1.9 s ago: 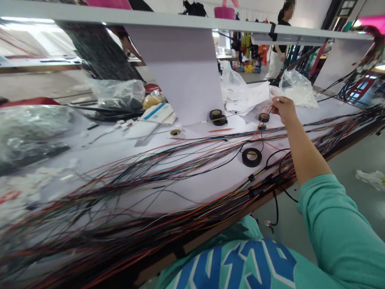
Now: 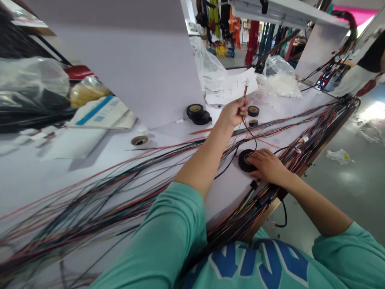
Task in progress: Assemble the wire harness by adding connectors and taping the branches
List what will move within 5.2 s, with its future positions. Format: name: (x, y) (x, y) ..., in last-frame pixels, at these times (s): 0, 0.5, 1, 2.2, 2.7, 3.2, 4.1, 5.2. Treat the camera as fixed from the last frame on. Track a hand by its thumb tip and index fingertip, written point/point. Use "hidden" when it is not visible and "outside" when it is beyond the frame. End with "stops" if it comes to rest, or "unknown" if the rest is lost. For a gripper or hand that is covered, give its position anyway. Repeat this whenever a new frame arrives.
black tape roll: (247, 161) (276, 138) (281, 133) (283, 130) (285, 134) (287, 133) (278, 115) (269, 116)
small white connector with wire lead: (247, 82) (270, 96) (291, 118) (281, 116) (285, 117) (288, 119) stops
thin red-orange wire: (245, 123) (262, 105) (280, 121) (273, 121) (276, 122) (280, 123) (273, 127) (275, 126)
thin black wire: (255, 140) (258, 152) (260, 159) (260, 161) (261, 162) (261, 163) (261, 165) (261, 160)
left hand: (245, 99)/(245, 99) (260, 111)/(259, 111) (271, 125)/(274, 125) (273, 125)/(270, 130) unknown
right hand: (249, 174)/(245, 164) (280, 146)/(276, 143) (280, 138)/(277, 135) (276, 133)/(279, 126) (281, 129)/(273, 129) (279, 128)/(273, 132) (276, 124)/(270, 125) (274, 122)/(275, 123)

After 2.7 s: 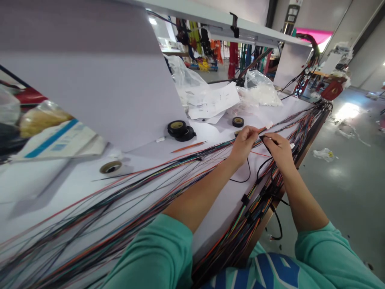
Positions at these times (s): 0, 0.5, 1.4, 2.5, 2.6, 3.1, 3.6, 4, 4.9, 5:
black tape roll: (269, 142) (271, 142) (261, 125) (252, 127) (253, 124) (245, 129) (257, 143) (242, 127) (247, 142) (249, 148)
small white connector with wire lead: (267, 127) (270, 128) (267, 128) (269, 130) (270, 129) (272, 129) (263, 127) (259, 121) (251, 119) (246, 117)
thin red-orange wire: (260, 132) (263, 133) (258, 136) (259, 136) (260, 135) (260, 140) (251, 137) (248, 136) hidden hidden
right hand: (265, 138)/(258, 138) (262, 137)/(258, 142) (260, 134)/(255, 135) (257, 132)/(258, 133) (259, 131)/(259, 132) (259, 131)/(262, 133) (250, 131)/(256, 131) (250, 129)/(254, 127) (244, 128)/(250, 129) (239, 128)/(244, 128)

